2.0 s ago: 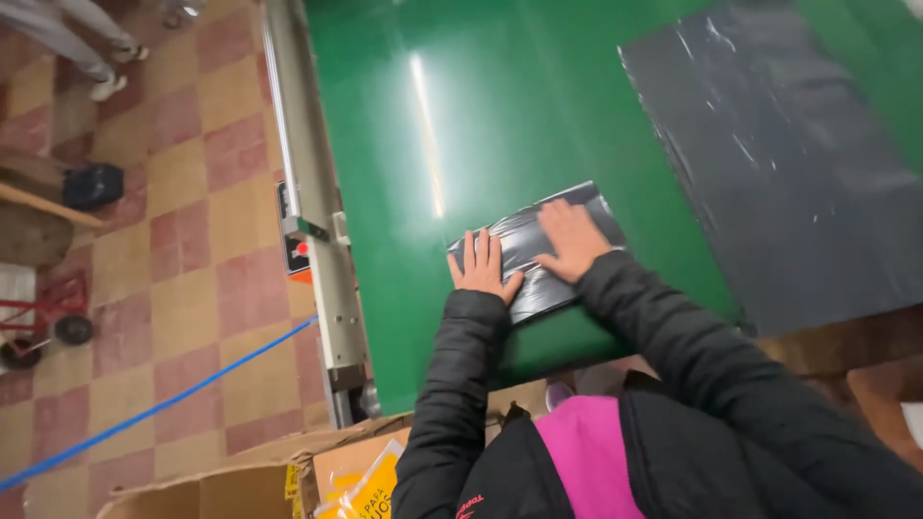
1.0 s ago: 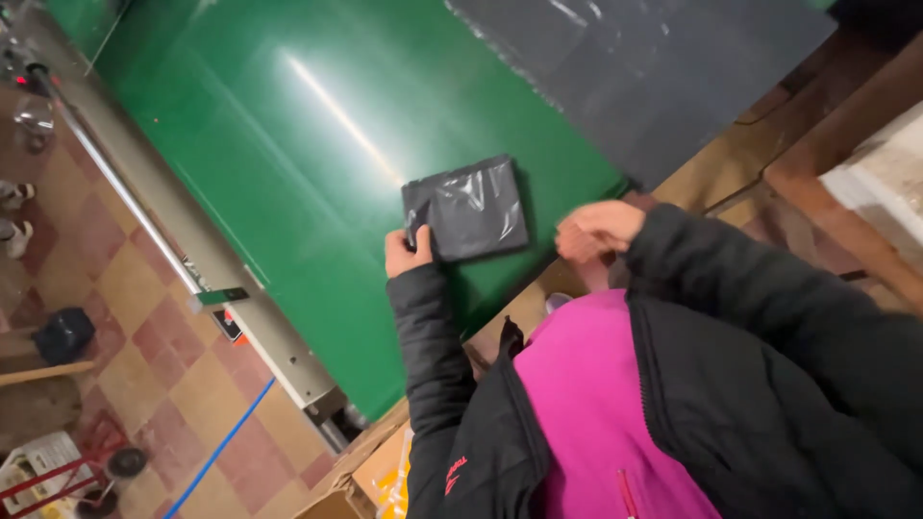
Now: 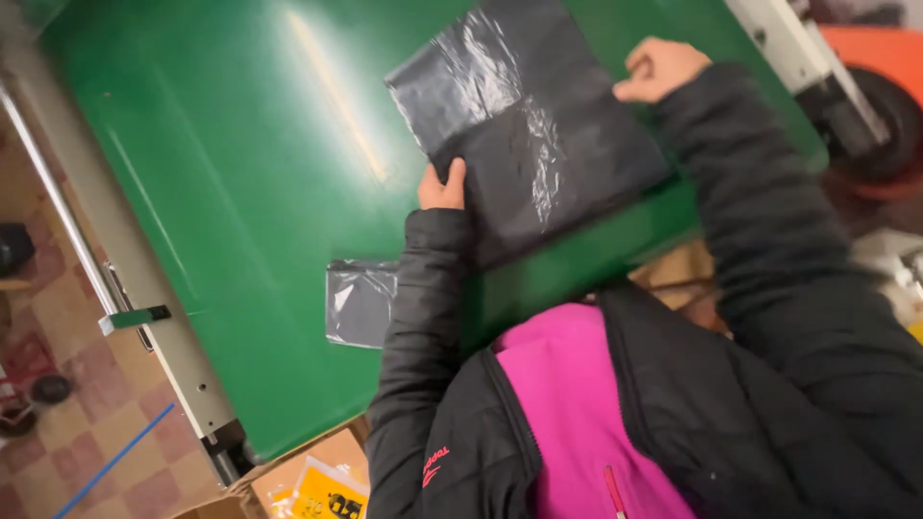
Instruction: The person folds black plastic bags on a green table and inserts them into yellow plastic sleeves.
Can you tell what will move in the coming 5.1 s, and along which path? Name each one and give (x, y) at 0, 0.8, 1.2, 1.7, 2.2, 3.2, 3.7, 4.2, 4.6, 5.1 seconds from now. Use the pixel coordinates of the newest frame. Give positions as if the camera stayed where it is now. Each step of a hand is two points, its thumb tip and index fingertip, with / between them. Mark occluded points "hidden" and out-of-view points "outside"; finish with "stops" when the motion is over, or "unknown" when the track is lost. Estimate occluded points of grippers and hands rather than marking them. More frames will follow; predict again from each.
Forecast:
black plastic bag: (526, 130) (505, 137) (546, 178) (552, 183) (592, 201) hidden hidden (507, 204) (584, 244) (594, 236)
yellow printed plastic sleeve: (326, 495) (326, 495) (326, 495) (326, 495) (326, 495) (326, 495) (327, 492) outside (375, 224) (454, 147)
left hand: (460, 164)/(456, 151) (449, 179)/(444, 185) (439, 184)/(436, 182) (552, 231)/(507, 183) (574, 254)/(579, 252) (367, 436)/(365, 436) (342, 455)/(348, 456) outside (447, 225)/(442, 224) (514, 199)/(510, 197)
right hand: (615, 95)/(633, 67) (533, 36)/(534, 2) (673, 168)/(642, 163) (549, 191)/(548, 149) (601, 281)/(587, 262) unknown

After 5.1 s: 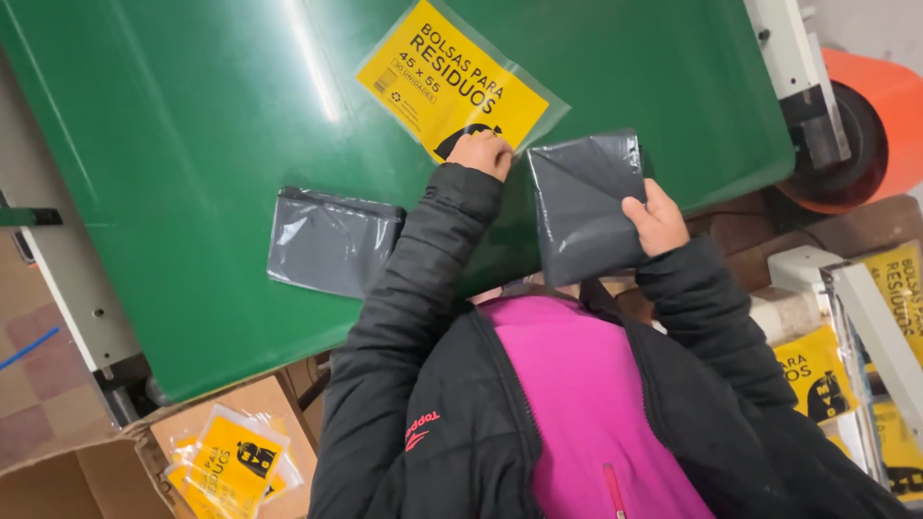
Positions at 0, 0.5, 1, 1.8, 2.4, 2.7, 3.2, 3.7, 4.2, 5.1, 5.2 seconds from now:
black plastic bag: (335, 242) (335, 242) (335, 242) (335, 253) (370, 249) (396, 216) (383, 236) (437, 263) (429, 253) (381, 278) (386, 280)
black plastic bag: (587, 206) (571, 200) (517, 217) (547, 230) hidden hidden hidden hidden hidden hidden hidden
yellow printed plastic sleeve: (457, 87) (455, 91) (464, 98) (483, 172) stops
yellow printed plastic sleeve: (236, 457) (236, 457) (236, 457) (236, 457) (236, 457) (238, 470) (203, 489) (209, 254) (293, 192) (302, 186) (329, 206)
left hand: (510, 156)/(506, 153) (522, 163)/(512, 137) (457, 197)/(439, 190) (283, 234)/(234, 226) (216, 415)/(217, 419) (257, 443)/(248, 450) (199, 496)/(198, 494) (267, 263)/(265, 258) (323, 225)/(316, 222) (308, 277)/(297, 278) (323, 289)/(312, 290)
right hand: (627, 201)/(620, 174) (597, 193)/(593, 170) (547, 145)/(552, 146) (575, 160)/(589, 159) (350, 250)/(360, 235) (380, 227)/(388, 212) (370, 242)/(387, 234) (439, 258)/(431, 238) (444, 245)/(442, 221) (377, 222)/(389, 231) (398, 240)/(409, 248)

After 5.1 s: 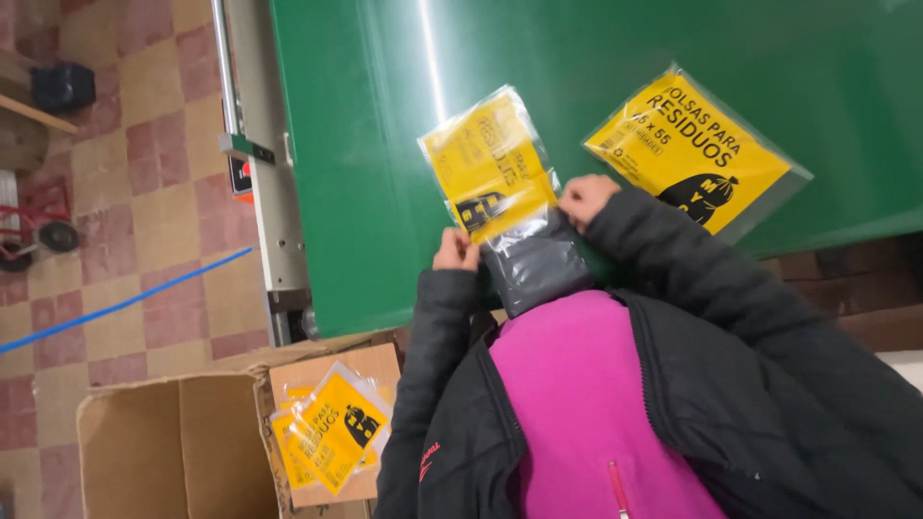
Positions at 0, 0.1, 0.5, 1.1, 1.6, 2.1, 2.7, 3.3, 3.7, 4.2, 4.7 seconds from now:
yellow printed plastic sleeve: (692, 156) (692, 156) (692, 156) (612, 157) (702, 188) (682, 434) outside outside hidden hidden hidden
yellow printed plastic sleeve: (487, 166) (505, 188) (579, 126) (671, 141) (694, 146) (681, 407) (842, 514) outside outside outside outside
left hand: (476, 246)/(466, 245) (486, 260)/(477, 259) (517, 169)/(507, 167) (674, 223)/(673, 207) (653, 252)/(651, 233) (658, 392)/(706, 329) (858, 478)/(872, 471) outside outside outside outside
right hand: (560, 202)/(566, 213) (575, 222)/(582, 232) (659, 91)/(658, 104) (753, 167)/(762, 165) (782, 127)/(778, 129) (686, 404)/(697, 407) outside outside outside outside outside

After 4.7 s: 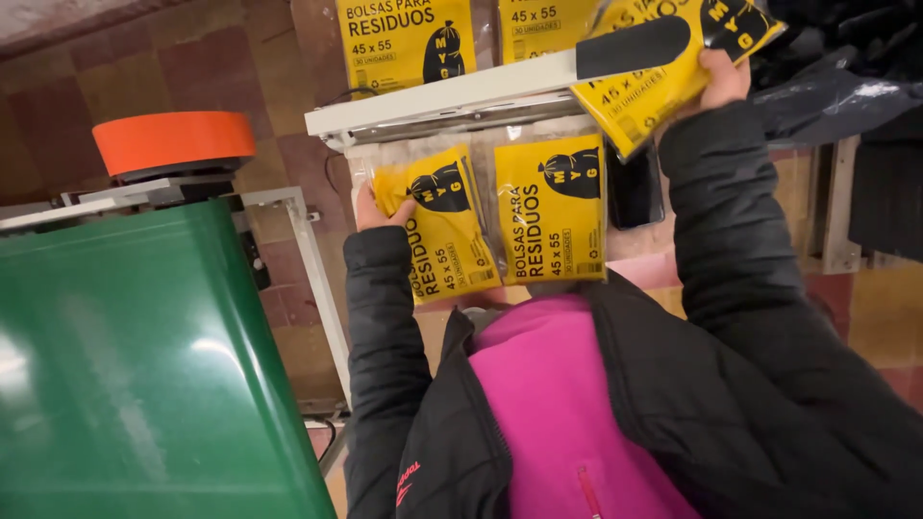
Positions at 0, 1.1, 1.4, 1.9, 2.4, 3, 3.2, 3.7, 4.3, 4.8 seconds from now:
yellow printed plastic sleeve: (436, 221) hidden hidden hidden hidden (462, 209) stops
yellow pack of black bags: (675, 61) (324, 496) outside outside outside hidden hidden hidden hidden hidden
left hand: (409, 200)/(385, 177) outside outside outside outside outside outside outside outside outside
right hand: (709, 53)/(717, 17) (335, 478)/(305, 483) outside (430, 508)/(431, 505) (446, 465)/(448, 460) (466, 422)/(466, 419) (467, 383)/(466, 380) (420, 417)/(420, 415) outside outside

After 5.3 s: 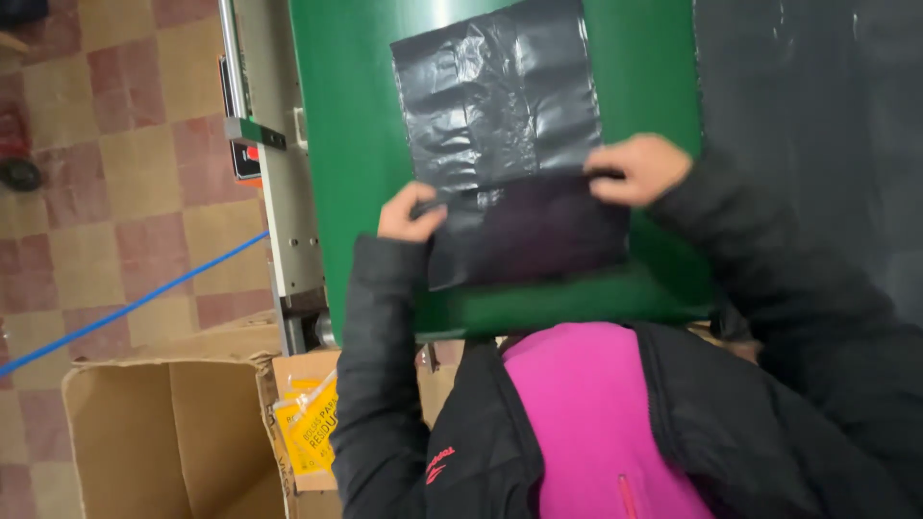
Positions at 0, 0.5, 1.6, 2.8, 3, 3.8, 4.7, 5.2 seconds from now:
black plastic bag: (508, 151) (504, 145) (513, 200) (553, 215) (537, 236) (526, 241) stops
black plastic bag: (819, 144) (819, 144) (819, 144) (819, 144) (819, 144) (746, 147) (694, 139) (716, 164)
left hand: (444, 214)/(435, 206) (426, 167)/(422, 168) (512, 198)/(500, 161) (505, 209)/(484, 211) (551, 252)/(534, 225) (764, 308)/(802, 290) (679, 130)/(660, 140) (682, 132)/(658, 143)
right hand: (595, 193)/(587, 178) (541, 36)/outside (485, 199)/(493, 147) (620, 265)/(604, 263) (671, 350)/(667, 324) (799, 331)/(793, 305) (812, 22)/outside (922, 69)/outside

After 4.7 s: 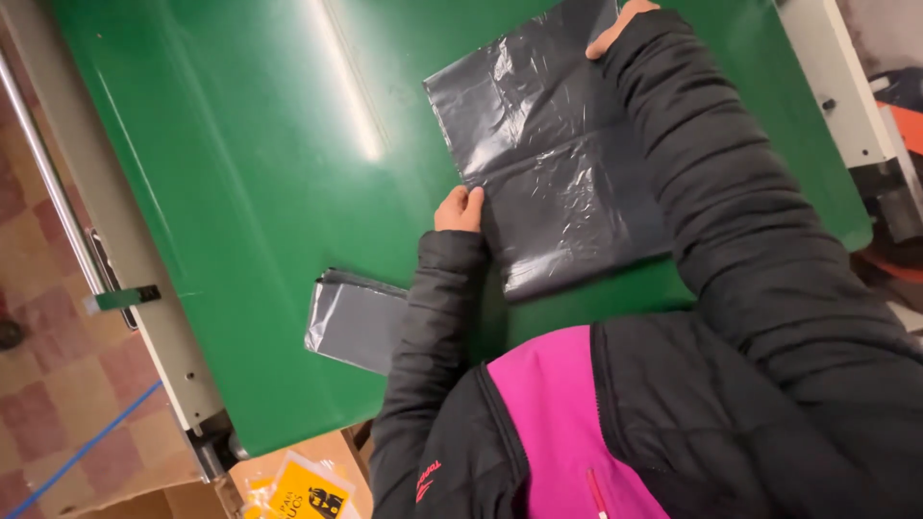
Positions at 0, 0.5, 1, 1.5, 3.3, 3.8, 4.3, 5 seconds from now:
black plastic bag: (555, 156) (570, 185) (582, 227) (588, 246) (570, 224) (584, 232) (598, 240) (615, 313)
yellow printed plastic sleeve: (306, 492) (306, 492) (306, 492) (306, 492) (306, 492) (326, 497) outside (482, 198)
left hand: (479, 190)/(473, 198) (478, 194)/(470, 202) (481, 200)/(467, 187) (587, 308)/(552, 248) (365, 448)/(363, 443) (332, 484)/(331, 489) outside (534, 274)/(524, 259)
right hand: (574, 55)/(625, 11) (627, 106)/(639, 91) (699, 228)/(673, 230) (578, 261)/(587, 212) (570, 244)/(562, 234) unknown

